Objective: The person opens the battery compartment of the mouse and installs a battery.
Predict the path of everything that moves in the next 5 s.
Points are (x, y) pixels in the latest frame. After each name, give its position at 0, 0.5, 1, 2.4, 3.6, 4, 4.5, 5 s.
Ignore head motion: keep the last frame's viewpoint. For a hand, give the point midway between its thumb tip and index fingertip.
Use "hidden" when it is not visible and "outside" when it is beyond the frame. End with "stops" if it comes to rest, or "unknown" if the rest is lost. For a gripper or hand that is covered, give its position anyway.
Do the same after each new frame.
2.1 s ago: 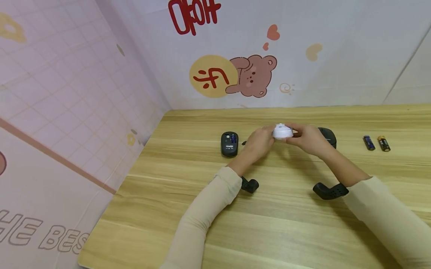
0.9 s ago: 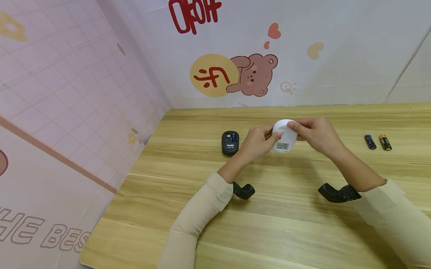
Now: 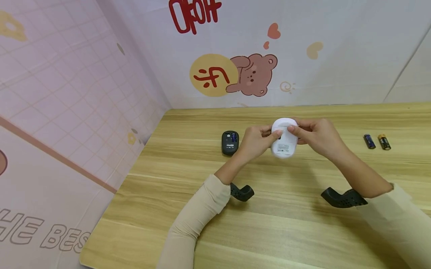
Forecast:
white battery cover: (286, 124) (286, 126) (288, 124) (289, 121) (291, 117) (293, 115) (297, 112) (299, 109)

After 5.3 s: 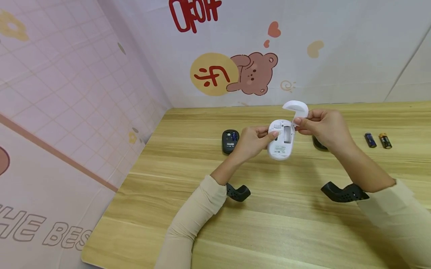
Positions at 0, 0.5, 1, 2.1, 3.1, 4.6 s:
white wireless mouse: (281, 140) (275, 132) stops
white battery cover: (298, 108) (299, 114) (300, 123) (294, 136) stops
left hand: (279, 131) (273, 126) stops
right hand: (298, 122) (299, 125) (302, 131) (297, 144) (299, 147) (298, 140)

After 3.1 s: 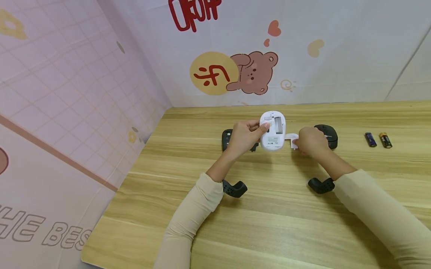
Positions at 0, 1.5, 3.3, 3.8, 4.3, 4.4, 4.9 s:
dark blue AA battery: (370, 140) (370, 140) (370, 140) (370, 138) (369, 136) (369, 136) (357, 127)

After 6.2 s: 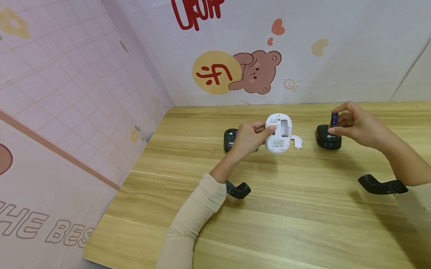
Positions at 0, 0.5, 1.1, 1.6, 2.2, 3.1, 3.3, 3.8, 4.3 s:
dark blue AA battery: (334, 120) (322, 120) (310, 122) (304, 125) (295, 125) (286, 134) (286, 134) (283, 131) (284, 129)
right hand: (334, 122) (324, 120) (312, 119) (307, 120) (299, 122) (290, 126) (289, 128) (288, 126) (287, 122)

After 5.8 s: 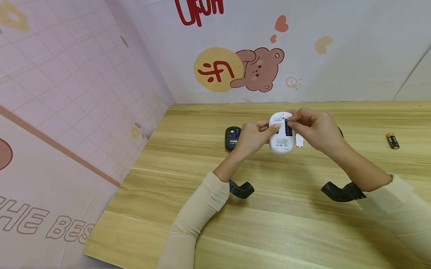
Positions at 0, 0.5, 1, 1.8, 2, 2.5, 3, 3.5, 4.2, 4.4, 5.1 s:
white wireless mouse: (281, 133) (282, 133) (282, 133) (283, 133) (283, 134) (283, 136) (277, 142) stops
dark blue AA battery: (288, 128) (289, 128) (289, 128) (289, 128) (289, 128) (287, 130) (281, 136) stops
left hand: (281, 125) (282, 125) (282, 125) (282, 126) (282, 127) (282, 130) (275, 140) (275, 140) (271, 136) (271, 142) (269, 141)
right hand: (290, 124) (291, 124) (291, 125) (296, 118) (301, 116) (304, 119) (305, 121) (304, 122) (309, 121) (316, 118) (337, 118)

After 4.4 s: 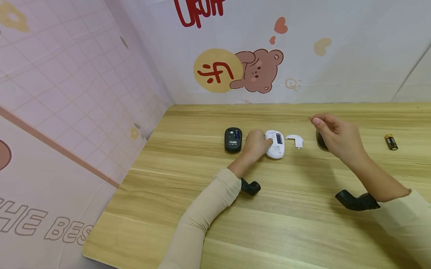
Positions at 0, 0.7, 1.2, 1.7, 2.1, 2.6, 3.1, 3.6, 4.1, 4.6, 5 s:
black wireless mouse: (323, 141) (323, 141) (323, 141) (323, 141) (330, 136) (332, 137) (337, 132) (323, 123) (306, 123) (317, 129) (339, 134)
left hand: (270, 143) (268, 142) (282, 128) (314, 135) (326, 139) (325, 140) (319, 131) (319, 126) (311, 118) (313, 122) (312, 125)
right hand: (315, 119) (336, 119) (339, 129) (341, 135) (339, 137) (336, 140) (337, 134) (330, 125) (323, 117) (321, 118) (319, 120)

